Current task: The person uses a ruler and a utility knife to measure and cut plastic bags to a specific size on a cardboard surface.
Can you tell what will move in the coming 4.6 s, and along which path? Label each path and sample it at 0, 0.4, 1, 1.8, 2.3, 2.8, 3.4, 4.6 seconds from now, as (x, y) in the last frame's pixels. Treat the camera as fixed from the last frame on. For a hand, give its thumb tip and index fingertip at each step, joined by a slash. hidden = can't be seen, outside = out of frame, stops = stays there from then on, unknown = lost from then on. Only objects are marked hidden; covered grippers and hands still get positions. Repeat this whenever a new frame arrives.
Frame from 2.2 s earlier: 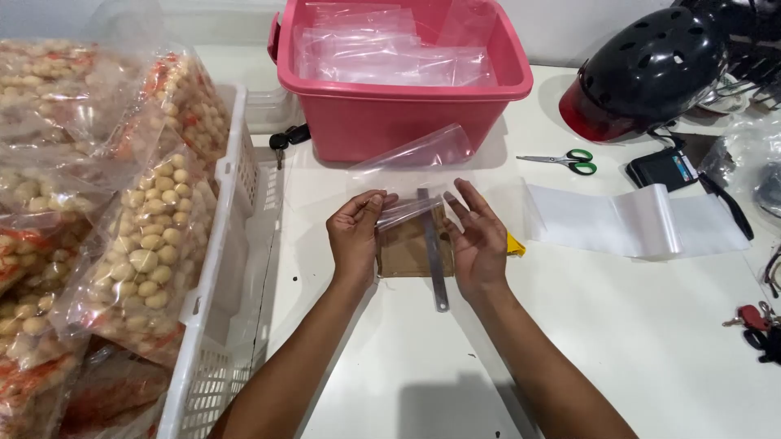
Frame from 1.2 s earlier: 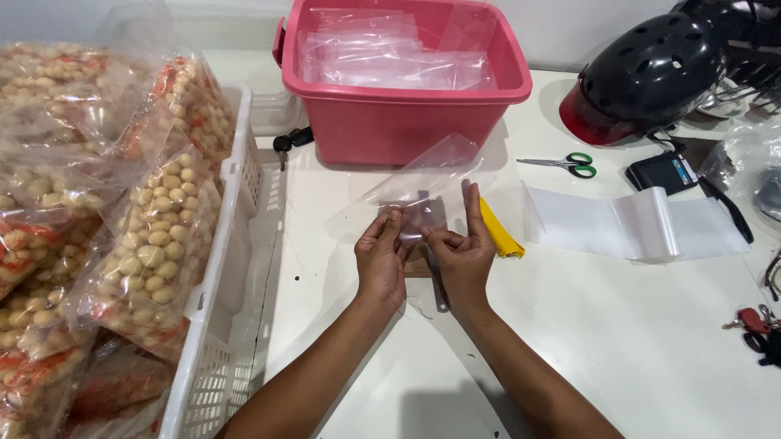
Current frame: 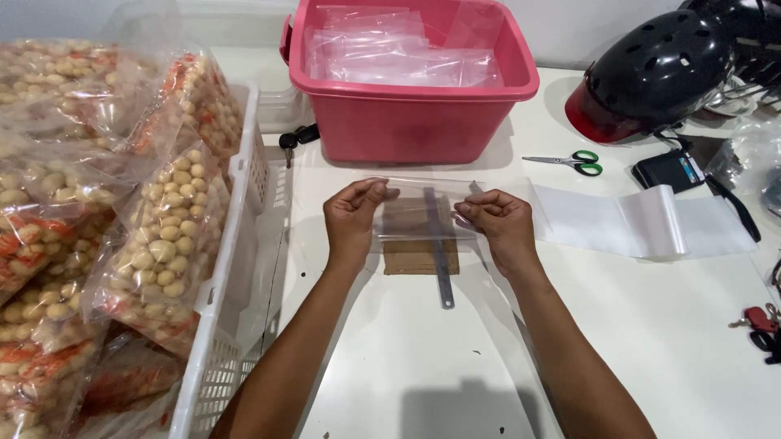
clear plastic bag: (427, 210) (430, 223) (435, 243) (421, 226) (462, 164) (450, 34) (411, 62) hidden
left hand: (382, 185)/(386, 179) (429, 199)/(434, 196) (438, 201)/(439, 203) (368, 176)/(374, 183) (348, 185)/(360, 207) (366, 186)/(348, 220) (364, 189)/(351, 219) (403, 269)/(404, 244)
right hand: (458, 206)/(465, 199) (437, 232)/(452, 180) (441, 214)/(441, 211) (448, 238)/(444, 201) (505, 182)/(501, 171) (488, 36)/(499, 15) (423, 43)/outside (470, 264)/(472, 235)

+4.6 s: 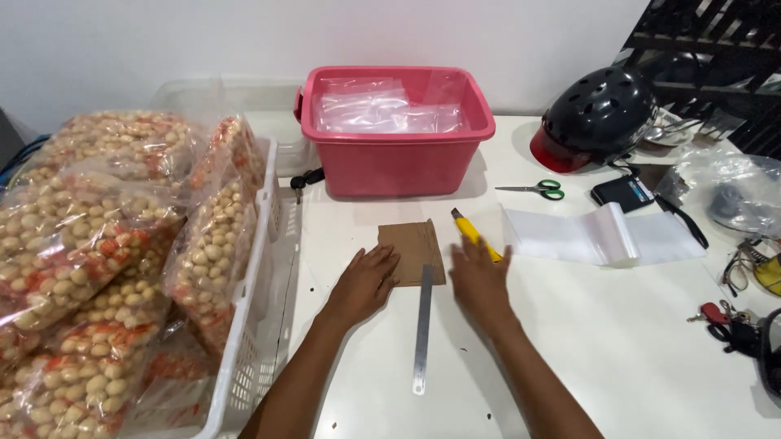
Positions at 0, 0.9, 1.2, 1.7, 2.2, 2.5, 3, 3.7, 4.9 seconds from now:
clear plastic bag: (549, 234) (533, 232) (440, 238) (403, 249) (408, 248) (409, 249) (419, 247) (413, 246) (410, 244)
yellow utility knife: (473, 235) (472, 215) (484, 209) stops
stack of long translucent plastic bags: (605, 235) (600, 234) (582, 234) stops
left hand: (397, 277)/(398, 258) (404, 283)/(397, 257) (404, 282)/(397, 255) (406, 282)/(382, 232) (397, 273)/(397, 257) (395, 271)/(393, 258) (393, 268)/(389, 258) (390, 268)/(383, 257) (386, 266)/(381, 255)
right hand: (455, 273)/(455, 248) (462, 223)/(464, 225) (422, 237)/(424, 243) (407, 264)/(403, 259) (428, 250)/(425, 240) (452, 250)/(448, 242) (482, 248)/(483, 238) (472, 251)/(471, 239) unknown

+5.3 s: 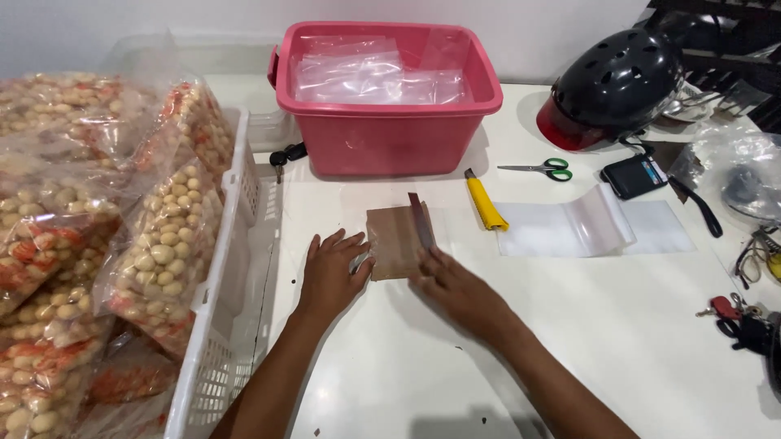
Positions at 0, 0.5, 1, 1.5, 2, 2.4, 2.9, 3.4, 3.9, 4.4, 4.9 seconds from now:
yellow utility knife: (484, 202) (484, 202) (484, 202) (484, 202) (479, 193) (481, 183) (451, 219) (441, 225) (434, 220) stops
left hand: (372, 259)/(369, 245) (383, 264)/(369, 246) (419, 239)/(415, 210) (422, 259)/(416, 210) (428, 266)/(416, 210) (431, 270)/(415, 211) stops
right hand: (432, 303)/(412, 278) (417, 281)/(416, 253) (421, 276)/(416, 253) (423, 266)/(424, 246) (484, 215)/(497, 193) (495, 208)/(501, 181) (460, 235)/(460, 212) (446, 240)/(450, 216) (436, 242)/(436, 209) (440, 237)/(441, 208) (432, 236)/(432, 208)

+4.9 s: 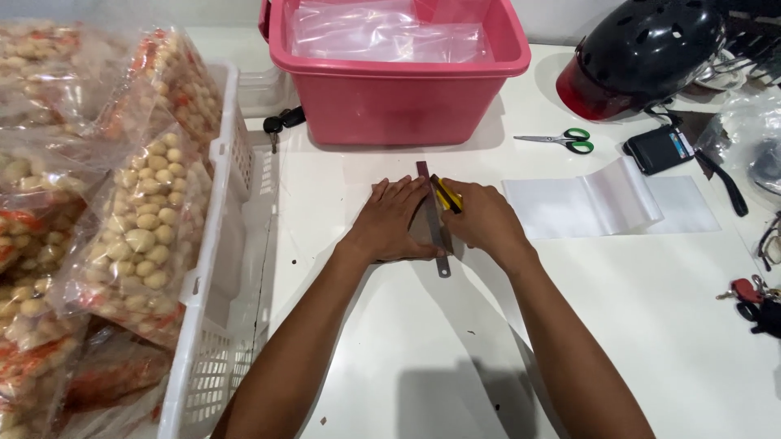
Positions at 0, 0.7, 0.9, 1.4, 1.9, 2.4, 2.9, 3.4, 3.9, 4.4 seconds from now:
clear plastic bag: (411, 213) (411, 213) (411, 213) (411, 213) (411, 213) (411, 213) (411, 213) (402, 212) (393, 205) (418, 207)
yellow utility knife: (448, 196) (471, 277) (481, 251) (451, 201) (446, 199) (459, 246) (473, 185) (477, 177) (476, 178) (486, 196)
left hand: (442, 255)/(427, 190) (445, 259)/(428, 190) (444, 259)/(427, 191) (443, 257)/(427, 191) (442, 258)/(426, 190) (444, 258)/(427, 189) (442, 259)/(428, 190) (432, 239)/(421, 187) (397, 202)/(403, 186) (439, 208)/(444, 178)
right hand: (446, 217)/(445, 185) (484, 302)/(464, 261) (484, 275)/(471, 234) (453, 221)/(450, 186) (449, 221)/(449, 187) (465, 273)/(448, 233) (484, 229)/(464, 205) (455, 215)/(463, 200) (468, 210)/(466, 190) (430, 205)/(428, 196)

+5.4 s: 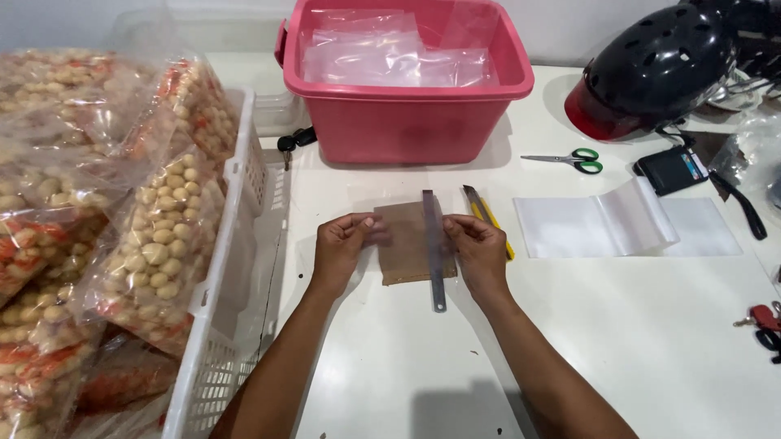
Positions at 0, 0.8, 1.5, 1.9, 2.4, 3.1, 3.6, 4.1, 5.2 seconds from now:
left hand: (373, 219)/(383, 215) (378, 217)/(380, 218) (377, 213)/(381, 216) (361, 217)/(376, 200) (372, 224)/(348, 228) (398, 261)/(398, 212) (376, 217)/(371, 197) (389, 229)/(381, 210) (381, 215)/(384, 206)
right hand: (439, 222)/(441, 219) (438, 229)/(438, 228) (446, 225)/(442, 218) (450, 218)/(449, 222) (465, 221)/(445, 233) (429, 257)/(432, 212) (416, 263)/(435, 203) (446, 232)/(461, 201) (440, 230)/(449, 215)

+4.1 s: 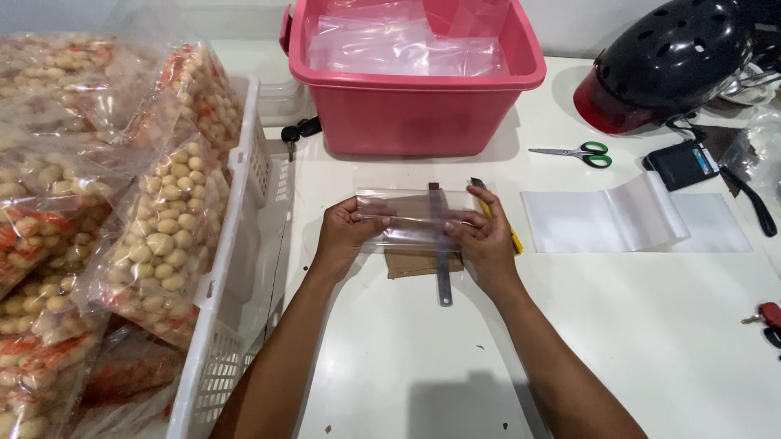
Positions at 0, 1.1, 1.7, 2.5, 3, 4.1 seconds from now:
clear plastic bag: (417, 221) (419, 226) (424, 236) (440, 209) (401, 152) (427, 178)
left hand: (394, 222)/(387, 202) (386, 208)/(389, 199) (424, 224)/(434, 225) (410, 213)/(386, 161) (390, 196)/(392, 192) (416, 209)/(419, 201)
right hand: (453, 226)/(468, 195) (446, 224)/(456, 209) (430, 228)/(430, 217) (462, 211)/(469, 192) (448, 219)/(449, 193) (439, 212)/(436, 206)

